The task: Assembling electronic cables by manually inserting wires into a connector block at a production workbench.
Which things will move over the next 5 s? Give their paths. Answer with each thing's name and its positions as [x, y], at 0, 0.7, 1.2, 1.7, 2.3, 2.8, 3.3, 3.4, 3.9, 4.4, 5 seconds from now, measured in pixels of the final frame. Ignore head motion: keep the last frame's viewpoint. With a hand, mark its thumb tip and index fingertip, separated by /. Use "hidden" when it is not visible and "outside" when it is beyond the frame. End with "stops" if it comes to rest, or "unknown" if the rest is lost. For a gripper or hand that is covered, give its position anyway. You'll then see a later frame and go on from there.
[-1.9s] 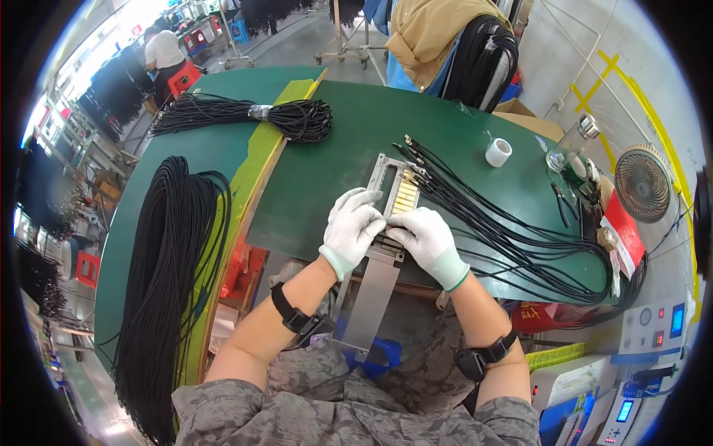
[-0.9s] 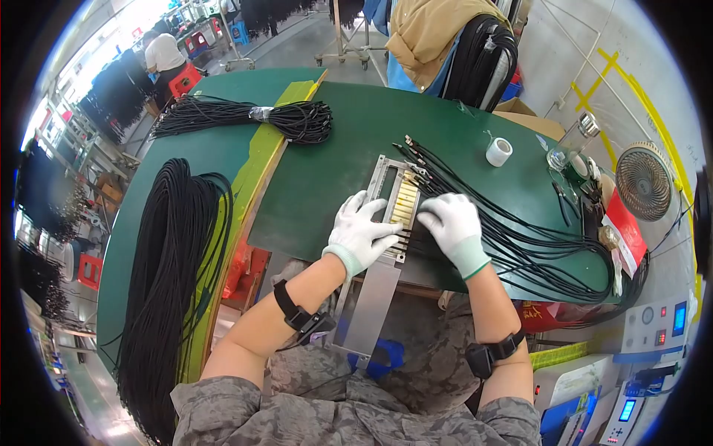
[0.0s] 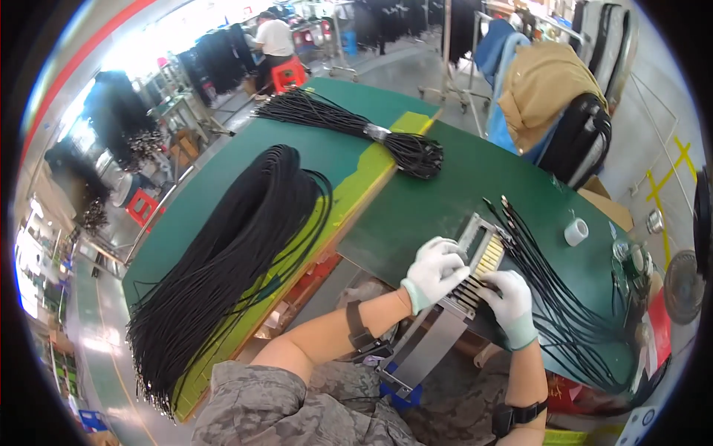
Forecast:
black cable with connector: hidden hidden [510, 254] [513, 255] [481, 273] [486, 276] [488, 276] [487, 276] [488, 283] hidden hidden
black cable with connector: hidden hidden hidden hidden hidden hidden hidden hidden [513, 256] [475, 269] [486, 268]
left hand: [460, 269]/[452, 266] [445, 255]/[446, 253] [462, 285]/[468, 274] [460, 274]/[462, 268] [455, 258]/[446, 257] [443, 247]/[440, 247] [452, 255]/[454, 250] [461, 274]/[465, 264] [463, 281]/[468, 273] [463, 263]/[459, 260] [448, 247]/[445, 245]
right hand: [479, 289]/[483, 280] [482, 281]/[486, 280] [510, 258]/[515, 257] [512, 260]/[516, 257] [479, 282]/[485, 273] [494, 280]/[497, 280] [494, 278]/[495, 278] [491, 277]/[494, 278] [513, 261]/[519, 259] [471, 277]/[477, 269] [492, 273]/[495, 270]

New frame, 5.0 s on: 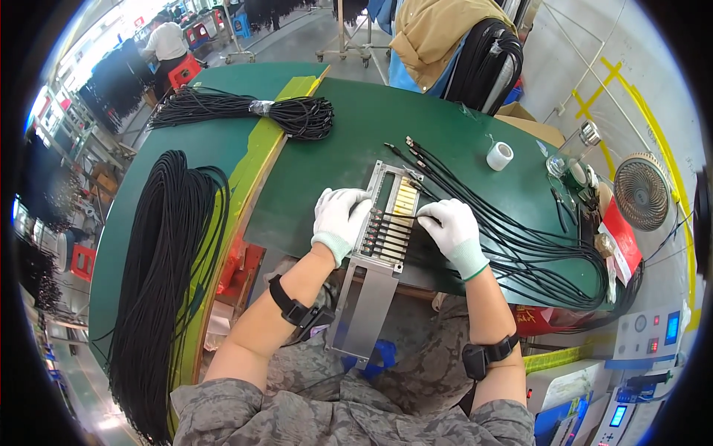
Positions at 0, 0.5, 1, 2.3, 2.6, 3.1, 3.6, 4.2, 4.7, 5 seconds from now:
black cable with connector: hidden hidden [434, 196] [400, 217] [403, 215] [411, 215] [418, 213] [424, 221] hidden hidden
black cable with connector: hidden hidden hidden hidden hidden hidden hidden [439, 183] [419, 202] [408, 214]
left hand: [366, 203]/[363, 203] [376, 209]/[378, 201] [392, 227]/[396, 215] [382, 209]/[380, 209] [384, 213]/[383, 213] [368, 198]/[365, 198] [365, 198]/[364, 194] [397, 226]/[401, 214] [390, 198]/[386, 202] [396, 214]/[392, 213]
right hand: [421, 220]/[423, 216] [419, 217]/[421, 212] [437, 201]/[442, 197] [397, 225]/[401, 216] [400, 225]/[405, 213] [422, 219]/[423, 214] [429, 216]/[430, 212] [442, 186]/[445, 182] [424, 208]/[427, 200] [401, 222]/[408, 215]

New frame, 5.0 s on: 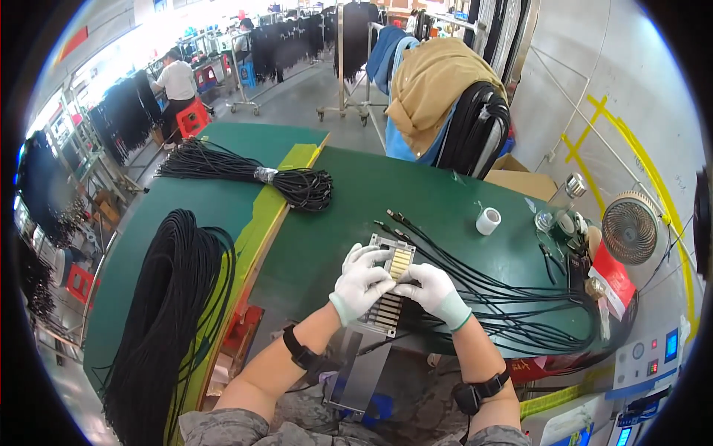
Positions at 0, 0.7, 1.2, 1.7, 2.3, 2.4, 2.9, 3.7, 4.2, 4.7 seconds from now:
black cable with connector: [401, 282] [418, 279] [408, 276] hidden hidden hidden hidden hidden hidden hidden
black cable with connector: hidden hidden hidden hidden [443, 248] [445, 248] [406, 271] [413, 270] [416, 275] hidden
left hand: [390, 282]/[386, 281] [386, 267]/[382, 264] [367, 262]/[368, 257] [387, 286]/[389, 273] [408, 288]/[414, 276] [408, 287]/[412, 275] [383, 264]/[380, 263] [365, 254]/[364, 252] [394, 282]/[397, 269] [386, 264]/[383, 262]
right hand: [395, 289]/[402, 283] [425, 282]/[425, 276] [414, 279]/[418, 276] [410, 264]/[412, 251] [446, 258]/[445, 251] [445, 256]/[445, 249] [411, 271]/[413, 265] [421, 273]/[423, 270] [427, 250]/[431, 246] [439, 255]/[441, 251]

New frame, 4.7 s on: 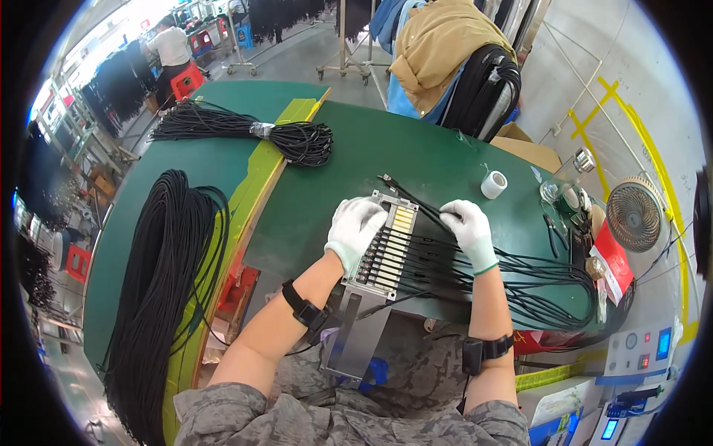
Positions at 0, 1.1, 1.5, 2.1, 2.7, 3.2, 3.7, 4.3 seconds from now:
black cable with connector: [440, 212] [385, 225] [401, 224] [430, 222] [415, 225] [417, 231] hidden hidden
left hand: [387, 223]/[384, 222] [379, 225]/[373, 223] [394, 219]/[386, 226] [393, 210]/[385, 212] [368, 211]/[371, 211] [398, 242]/[402, 227] [395, 242]/[401, 227] [373, 208]/[369, 213]
right hand: [442, 216]/[444, 212] [388, 237]/[390, 228] [406, 228]/[406, 220] [439, 229]/[438, 221] [423, 226]/[424, 222] [427, 213]/[430, 205] [431, 217]/[432, 213] [430, 229]/[429, 222]

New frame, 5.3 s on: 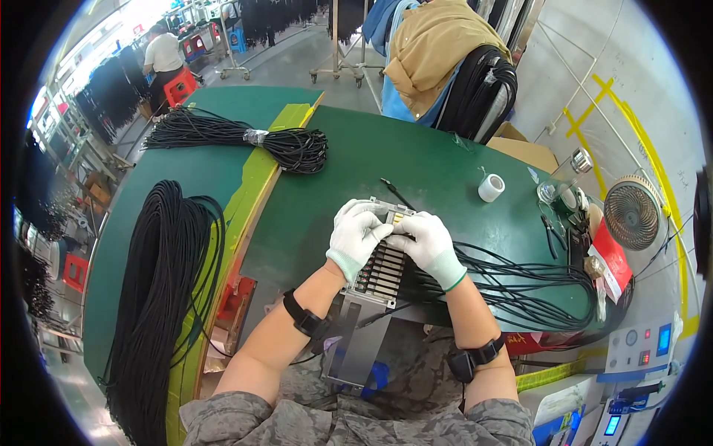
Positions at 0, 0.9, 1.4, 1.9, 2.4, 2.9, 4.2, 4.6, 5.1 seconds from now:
black cable with connector: [396, 233] [393, 230] [407, 224] [414, 224] [412, 229] hidden hidden hidden hidden
black cable with connector: [405, 203] [405, 203] [405, 203] [405, 203] [405, 203] [426, 211] [410, 221] stops
left hand: [390, 227]/[377, 230] [385, 222]/[375, 224] [363, 209]/[357, 212] [362, 212]/[361, 212] [389, 231]/[390, 219] [397, 236]/[400, 218] [369, 212]/[367, 200] [363, 214]/[362, 203] [364, 213]/[362, 205]
right hand: [392, 242]/[396, 233] [390, 241]/[389, 230] [409, 229]/[411, 225] [420, 226]/[421, 223] [416, 228]/[418, 225] [433, 220]/[432, 209] [415, 228]/[414, 224] [422, 225]/[420, 222] [421, 224]/[414, 221]

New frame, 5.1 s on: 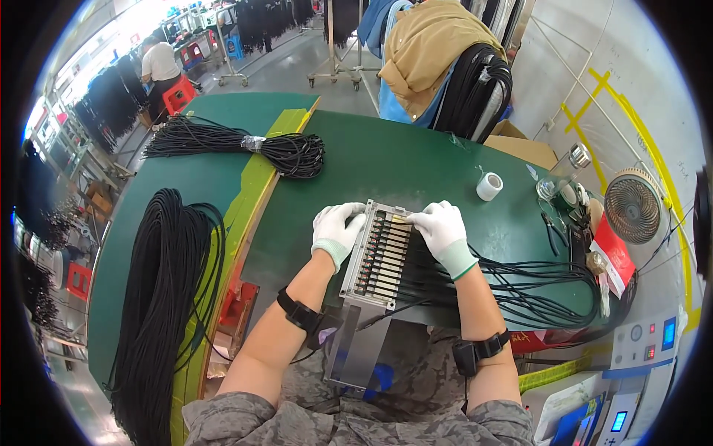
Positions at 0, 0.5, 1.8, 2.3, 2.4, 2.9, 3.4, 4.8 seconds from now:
metal fixture cover plate: [363, 346] [363, 346] [393, 249] stops
left hand: [361, 216]/[359, 209] [358, 222]/[359, 214] [333, 251]/[330, 247] [334, 254]/[331, 250] [333, 253]/[330, 249] [330, 253]/[327, 249] stops
right hand: [419, 225]/[412, 223] [407, 264]/[405, 255] [397, 268]/[400, 251] [394, 268]/[394, 258] [392, 269]/[393, 257] [387, 274]/[390, 257] stops

